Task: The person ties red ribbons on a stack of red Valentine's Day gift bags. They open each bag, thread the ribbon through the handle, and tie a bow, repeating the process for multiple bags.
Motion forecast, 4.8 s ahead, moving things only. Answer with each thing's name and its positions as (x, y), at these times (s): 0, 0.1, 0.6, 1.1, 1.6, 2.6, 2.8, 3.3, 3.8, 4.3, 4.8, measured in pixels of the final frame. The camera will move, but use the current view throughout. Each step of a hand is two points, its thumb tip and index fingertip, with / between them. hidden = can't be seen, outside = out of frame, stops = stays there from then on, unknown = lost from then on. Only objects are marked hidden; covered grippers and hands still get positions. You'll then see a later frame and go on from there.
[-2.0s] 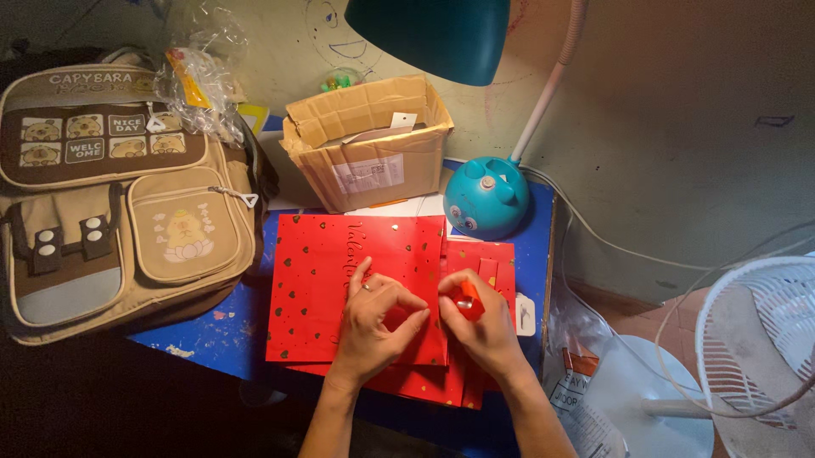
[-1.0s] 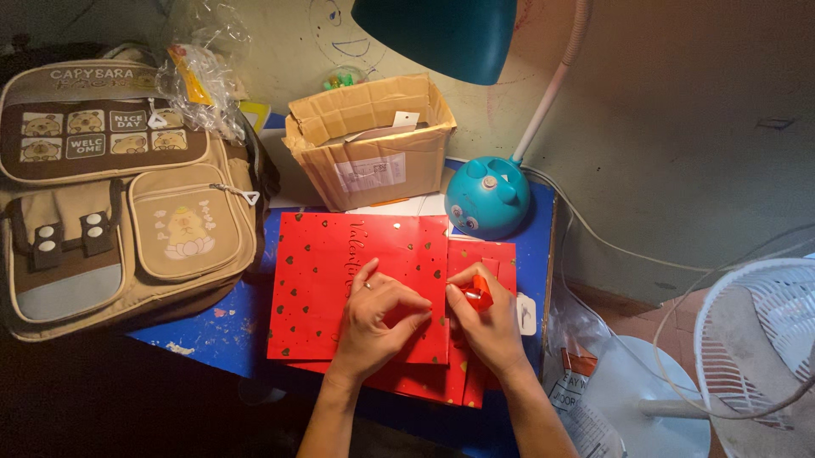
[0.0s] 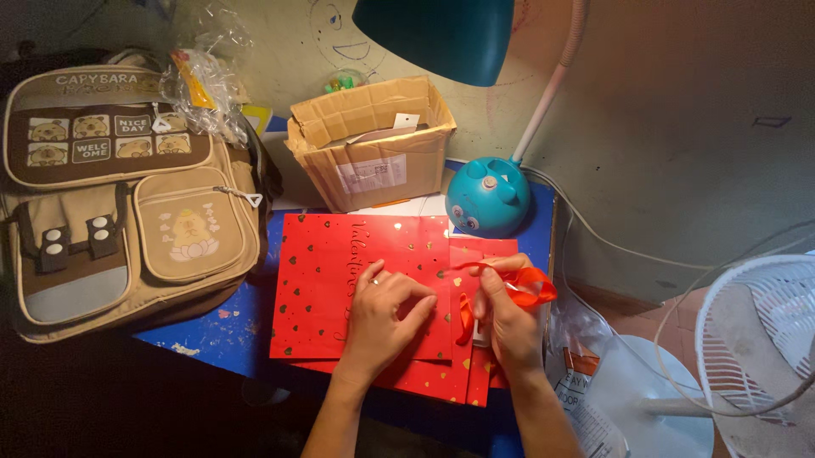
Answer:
red Valentine's gift bag: (363, 289) (363, 290) (363, 290) (363, 290) (363, 290) (363, 290) (363, 290) (368, 286) (388, 292) (423, 302) (265, 279)
stack of red gift bags with gold hearts: (458, 368) (458, 368) (458, 368) (458, 368) (458, 368) (458, 368) (458, 368) (458, 368) (469, 364) (505, 368) (511, 341)
red satin ribbon: (525, 288) (520, 287) (435, 295) (432, 238) (416, 269) (455, 188) (455, 231) (420, 216) stops
white satin ribbon: hidden hidden (488, 289) (479, 259) (479, 265) (439, 172) (476, 226) hidden hidden hidden hidden
left hand: (434, 299)/(429, 295) (442, 292)/(437, 275) (358, 262)/(381, 251) (416, 248)/(414, 226) (465, 260)/(484, 265) (365, 160)/(382, 160) (380, 171)/(389, 174) (352, 264)/(293, 211) (358, 279)/(299, 240) (401, 291)/(341, 253) (200, 310)/(154, 292)
right hand: (484, 271)/(487, 271) (477, 276)/(480, 278) (519, 236)/(477, 229) (535, 235)/(510, 197) (482, 272)/(485, 211) (534, 215)/(524, 208) (521, 232)/(516, 225) (467, 255)/(493, 213) (408, 292)/(429, 229) (452, 294)/(466, 228) (432, 280)/(440, 222)

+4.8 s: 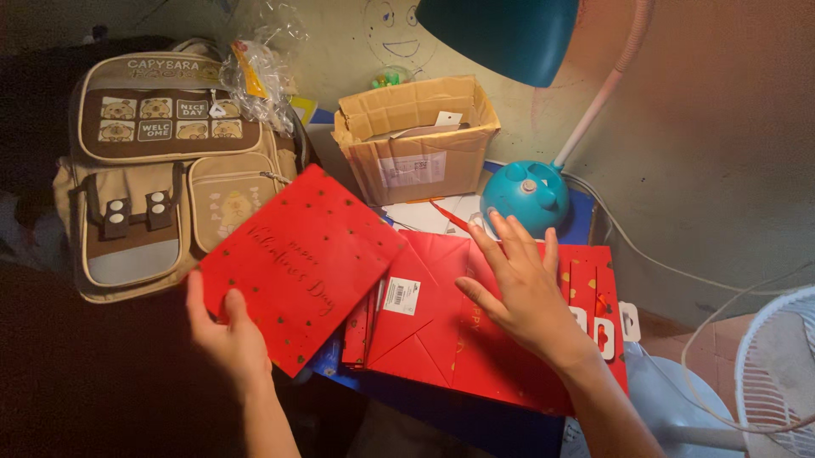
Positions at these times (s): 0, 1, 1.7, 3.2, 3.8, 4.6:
red Valentine's gift bag: (298, 267) (272, 264) stops
red Valentine's gift bag with hang tab: (452, 318) (409, 308) (412, 315) (405, 301) stops
red satin ribbon: hidden (477, 309) (460, 319) (450, 303) (453, 318) (451, 310)
left hand: (235, 292)/(194, 270) (490, 353)/(454, 279) (461, 298)/(454, 308) (457, 303)/(448, 293) (447, 285)/(447, 287) (461, 290)/(456, 274)
right hand: (463, 284)/(475, 226) (538, 290)/(533, 262) (509, 285)/(505, 255) (480, 299)/(478, 309) (504, 306)/(477, 278) (474, 292)/(472, 283)

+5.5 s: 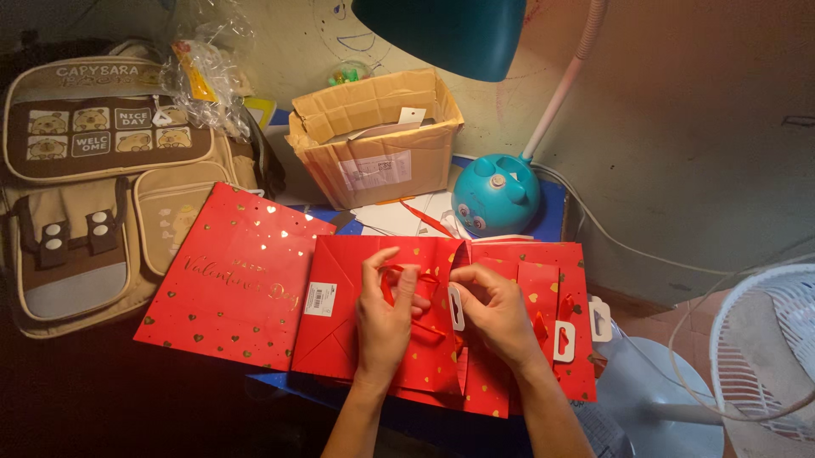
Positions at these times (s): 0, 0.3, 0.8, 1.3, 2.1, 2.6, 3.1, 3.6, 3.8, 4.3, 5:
red Valentine's gift bag with hang tab: (379, 313) (379, 313) (380, 313) (380, 312) (378, 312) (366, 315) (370, 293) stops
red satin ribbon: (407, 282) (421, 313) (412, 278) (405, 281) (412, 292) (356, 266) (358, 256) (359, 254) (360, 253) (361, 271) (368, 280)
left hand: (412, 271)/(403, 257) (436, 286)/(431, 280) (436, 290)/(420, 261) (416, 279)/(398, 251) (422, 280)/(420, 275) (466, 359)/(433, 330) (426, 288)/(418, 291) (426, 293)/(419, 297) stops
right hand: (452, 286)/(447, 284) (453, 286)/(449, 284) (454, 286)/(447, 283) (452, 291)/(443, 281) (453, 288)/(449, 284) (451, 286)/(443, 267) (438, 303)/(431, 287) (433, 311)/(431, 298) (437, 300)/(432, 295) stops

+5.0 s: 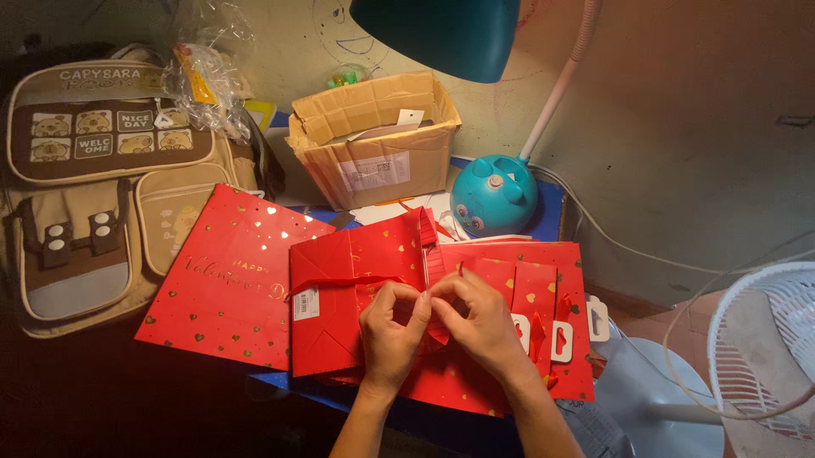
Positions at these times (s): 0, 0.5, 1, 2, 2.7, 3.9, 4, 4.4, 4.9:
red satin ribbon: (367, 280) (372, 279) (434, 289) (447, 309) (441, 306) (452, 305) (464, 298) (452, 301) (462, 295)
left hand: (427, 294)/(417, 301) (427, 294)/(419, 303) (428, 294)/(419, 303) (426, 295)/(418, 302) (415, 293)/(411, 274) (417, 299)/(414, 295) (422, 299)/(418, 293) (416, 296)/(413, 280) (422, 295)/(417, 293)
right hand: (436, 302)/(435, 292) (440, 308)/(433, 285) (458, 286)/(457, 279) (442, 313)/(436, 277) (434, 319)/(437, 284) (445, 307)/(442, 289) (446, 296)/(447, 284) (436, 304)/(436, 284) (443, 289)/(447, 281)

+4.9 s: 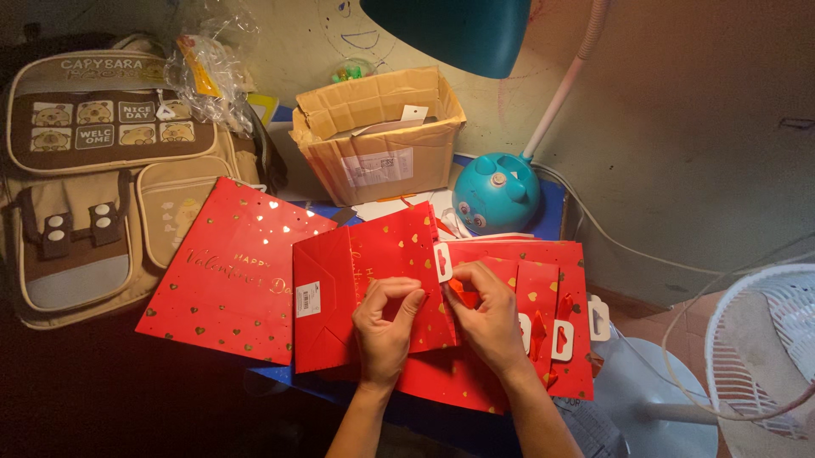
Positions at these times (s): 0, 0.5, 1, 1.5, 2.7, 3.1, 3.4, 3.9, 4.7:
red Valentine's gift bag with hang tab: (372, 288) (373, 288) (374, 288) (343, 259) (377, 301) (374, 307) (376, 307) (379, 308) (387, 305)
red satin ribbon: (462, 293) (472, 284) (478, 264) hidden (468, 355) (468, 355) (468, 355) hidden hidden
left hand: (423, 293)/(417, 290) (427, 293)/(420, 285) (453, 325)/(415, 256) (362, 326)/(385, 306) (442, 285)/(445, 262) (441, 291)/(436, 267) (434, 287)/(433, 268) (438, 304)/(435, 286) (427, 300)/(420, 284)
right hand: (443, 287)/(447, 279) (470, 271)/(466, 269) (480, 280)/(490, 239) (449, 292)/(458, 244) (470, 280)/(462, 257) (472, 285)/(462, 272) (460, 285)/(451, 271) (447, 301)/(449, 278) (471, 297)/(465, 299)

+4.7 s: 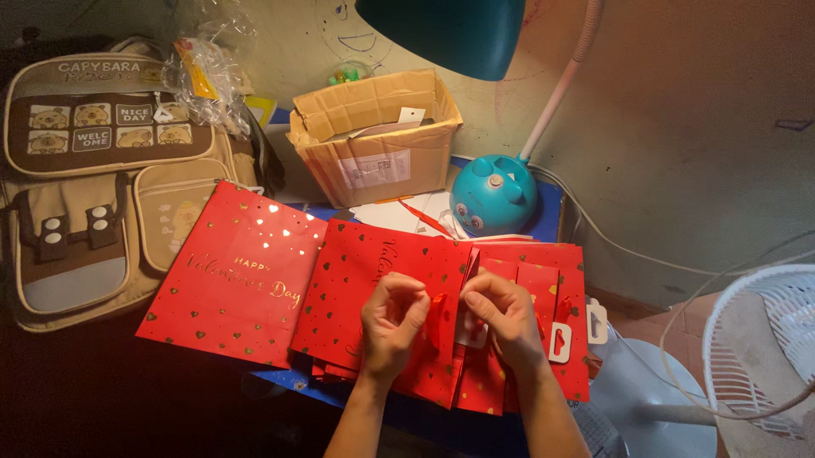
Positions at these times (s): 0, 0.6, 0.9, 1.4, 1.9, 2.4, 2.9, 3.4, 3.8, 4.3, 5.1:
red satin ribbon: (436, 318) (426, 344) (425, 291) (418, 293) (417, 300) (413, 277) (407, 277) (418, 293) (387, 275) (373, 268) (380, 268)
left hand: (425, 300)/(417, 285) (431, 291)/(429, 289) (407, 290)/(403, 289) (407, 283)/(408, 280) (435, 286)/(429, 272) (427, 281)/(414, 258) (418, 279)/(394, 246) (413, 275)/(415, 272) (437, 281)/(430, 261) (414, 274)/(411, 266) (418, 276)/(417, 275)
right hand: (469, 297)/(463, 299) (461, 287)/(457, 279) (449, 298)/(454, 298) (456, 293)/(464, 257) (446, 289)/(442, 274) (443, 288)/(444, 278) (443, 289)/(444, 278) (443, 289)/(444, 279) (446, 287)/(445, 275) (444, 286)/(443, 275) (438, 289)/(442, 279)

